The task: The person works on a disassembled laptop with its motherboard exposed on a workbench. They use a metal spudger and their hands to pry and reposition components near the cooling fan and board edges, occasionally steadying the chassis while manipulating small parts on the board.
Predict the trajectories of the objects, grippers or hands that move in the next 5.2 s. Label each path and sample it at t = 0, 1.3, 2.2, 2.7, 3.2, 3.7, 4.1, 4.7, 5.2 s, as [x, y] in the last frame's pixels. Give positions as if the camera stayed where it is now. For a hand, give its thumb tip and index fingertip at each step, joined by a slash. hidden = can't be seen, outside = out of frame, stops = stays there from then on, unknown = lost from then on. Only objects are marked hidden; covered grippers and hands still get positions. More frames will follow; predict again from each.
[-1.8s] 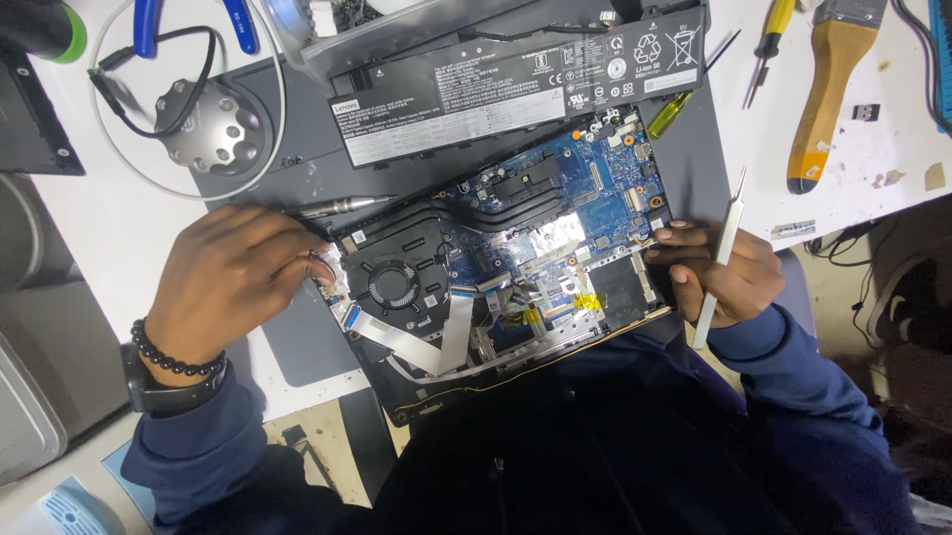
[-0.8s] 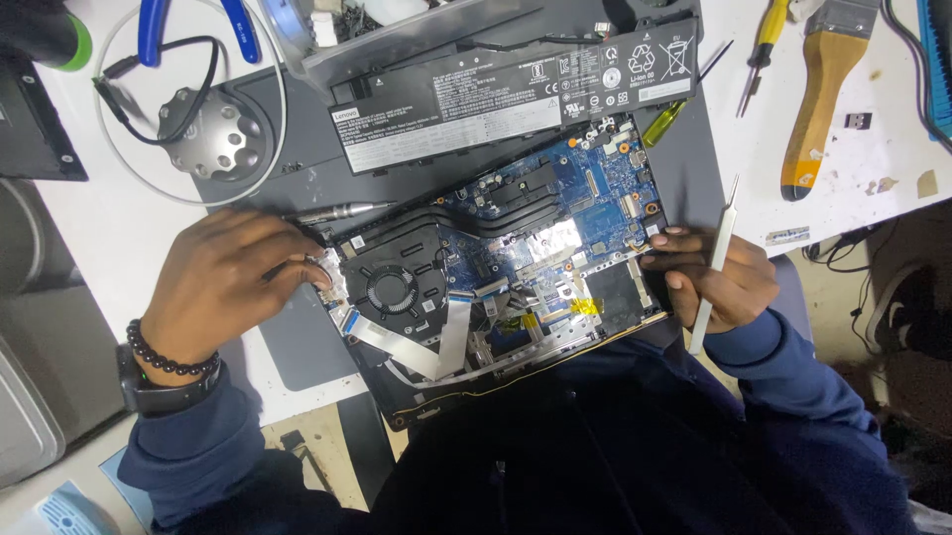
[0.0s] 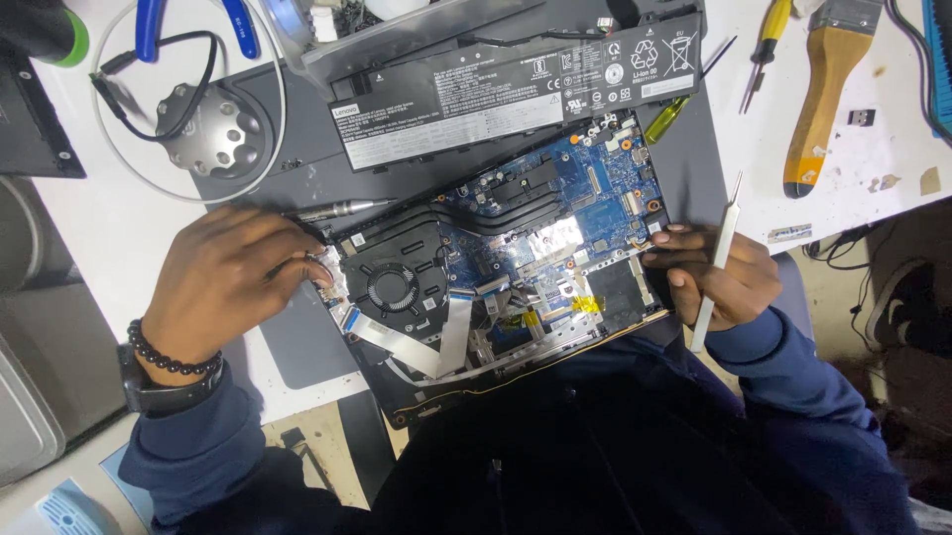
metal tweezers (spudger-like tool): [718, 262] [718, 261] [718, 260] [717, 262] [717, 261] [717, 262] [718, 261] [719, 269] [752, 266]
left hand: [323, 259]/[316, 252] [322, 281]/[321, 255] [325, 287]/[325, 262] [325, 284]/[332, 267] [327, 283]/[330, 263] [324, 278]/[331, 260] [317, 268]/[336, 259] [459, 296]/[482, 285] [580, 267]/[565, 220]
right hand: [682, 271]/[665, 274] [677, 271]/[661, 271] [679, 270]/[663, 275] [679, 270]/[663, 275] [680, 270]/[661, 272] [681, 271]/[664, 274] [679, 272]/[664, 274] [678, 275]/[662, 273] [698, 279]/[692, 266]

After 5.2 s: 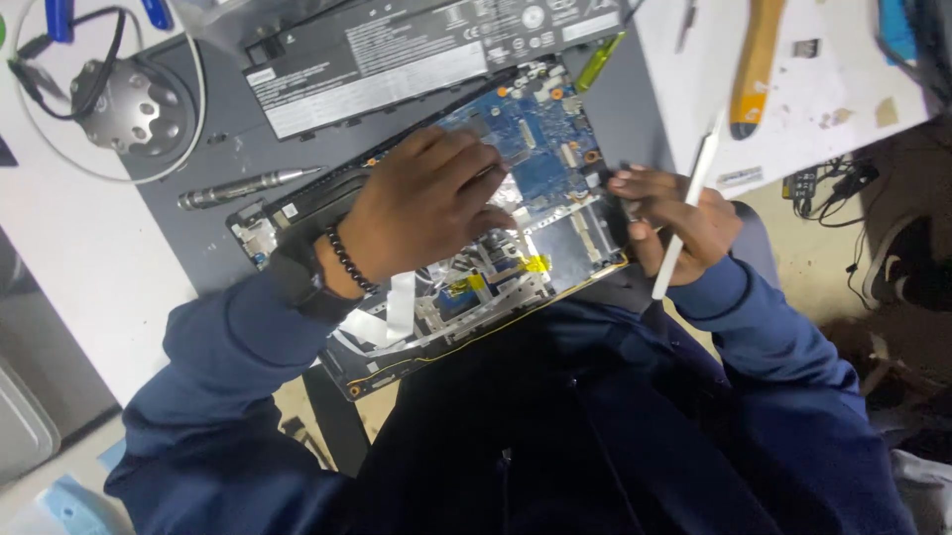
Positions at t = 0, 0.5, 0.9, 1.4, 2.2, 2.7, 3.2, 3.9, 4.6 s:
metal tweezers (spudger-like tool): [689, 208] [663, 210] stops
left hand: [519, 223]/[501, 175] [514, 232]/[512, 164] [500, 222]/[521, 173] [508, 230]/[515, 177] [509, 219]/[511, 179] [508, 224]/[512, 178] [509, 223]/[509, 179] [481, 270]/[519, 174] [423, 182]/[461, 127]

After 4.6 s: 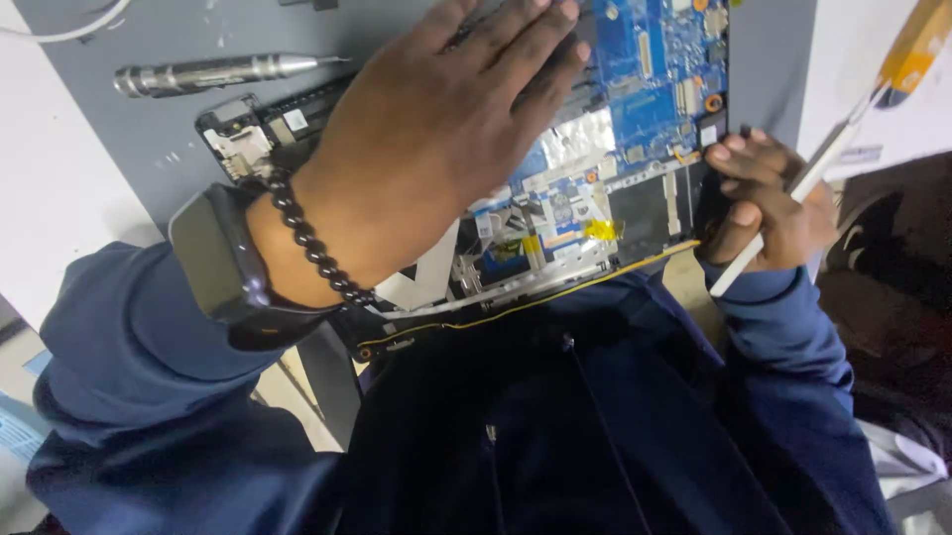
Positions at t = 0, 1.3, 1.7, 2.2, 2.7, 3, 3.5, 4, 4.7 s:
metal tweezers (spudger-like tool): [796, 195] [799, 197] [798, 195] [797, 201] [792, 197] [796, 200] [793, 200] [789, 219] [755, 253]
left hand: [495, 110]/[583, 39] [565, 173]/[516, 221] [568, 208]/[530, 223] [478, 256]/[468, 242] [483, 277]/[469, 296] [507, 227]/[487, 270] [504, 217]/[542, 200] [446, 293]/[488, 255] [436, 344]/[437, 334]
right hand: [747, 213]/[722, 192] [750, 213]/[725, 196] [746, 217]/[723, 199] [755, 217]/[727, 198] [748, 218]/[725, 196] [751, 218]/[728, 195] [749, 220]/[724, 197] [727, 236]/[723, 202] [666, 259]/[688, 230]

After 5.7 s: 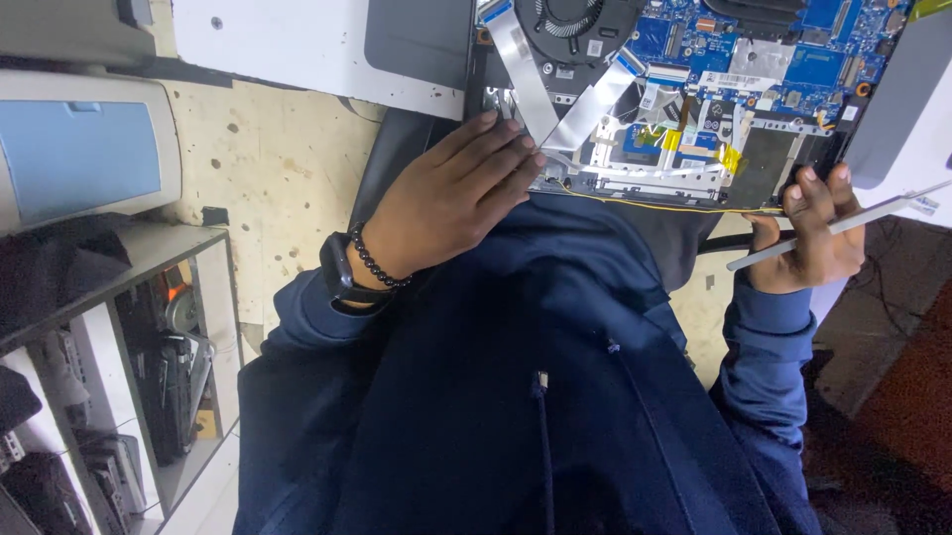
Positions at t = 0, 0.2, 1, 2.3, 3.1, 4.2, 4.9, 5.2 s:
metal tweezers (spudger-like tool): [840, 226] [822, 230] [830, 221] [824, 229] stops
left hand: [527, 186]/[537, 158] [537, 218]/[529, 169] [524, 197]/[501, 132] [573, 92]/[587, 52] [572, 65]/[521, 73] [573, 60]/outside [574, 67]/[535, 20] [572, 64]/outside
right hand: [760, 214]/[788, 191] [763, 218]/[786, 189] [763, 208]/[789, 184] [740, 218]/[776, 197] stops

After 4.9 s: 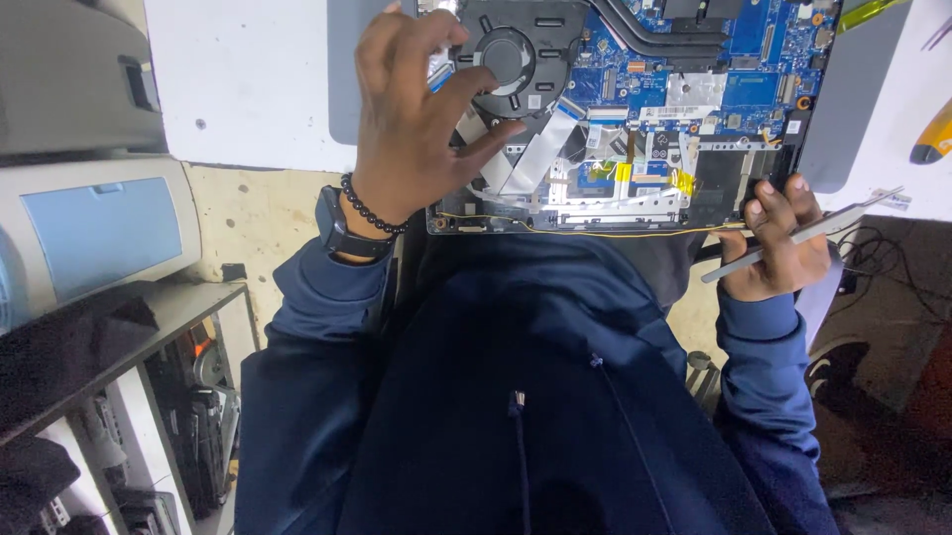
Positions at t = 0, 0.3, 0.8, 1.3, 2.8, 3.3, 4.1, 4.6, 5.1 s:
left hand: [526, 119]/[485, 82] [526, 115]/[507, 22] [525, 120]/[511, 29] [524, 119]/[512, 35] [525, 120]/[515, 47] [529, 126]/[527, 67] [525, 112]/[507, 95] [508, 83]/[493, 76] [520, 89]/[490, 55]

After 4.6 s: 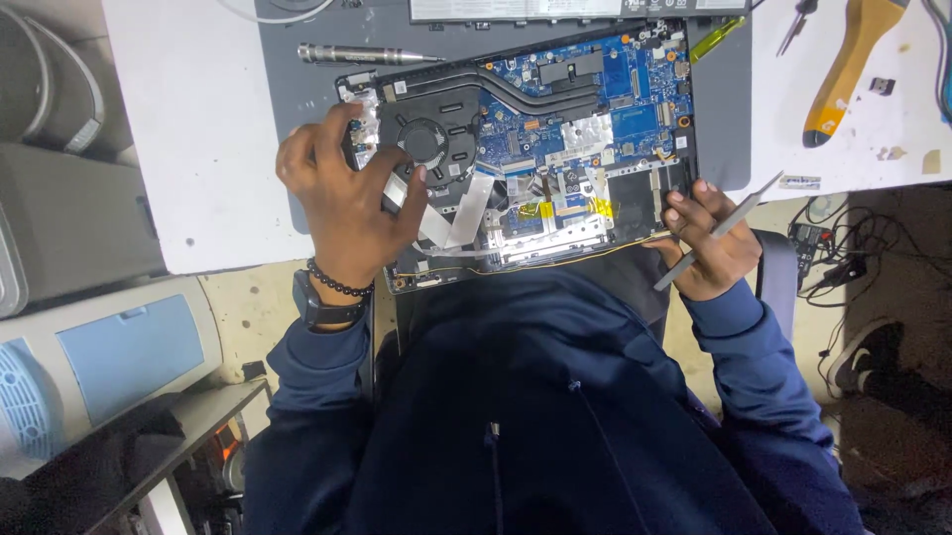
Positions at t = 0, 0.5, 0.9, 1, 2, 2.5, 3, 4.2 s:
left hand: [417, 161]/[404, 158] [431, 163]/[401, 142] [434, 173]/[413, 128] [436, 173]/[416, 129] [442, 181]/[428, 125] [445, 181]/[430, 131] [442, 181]/[421, 127] [425, 184]/[419, 174]

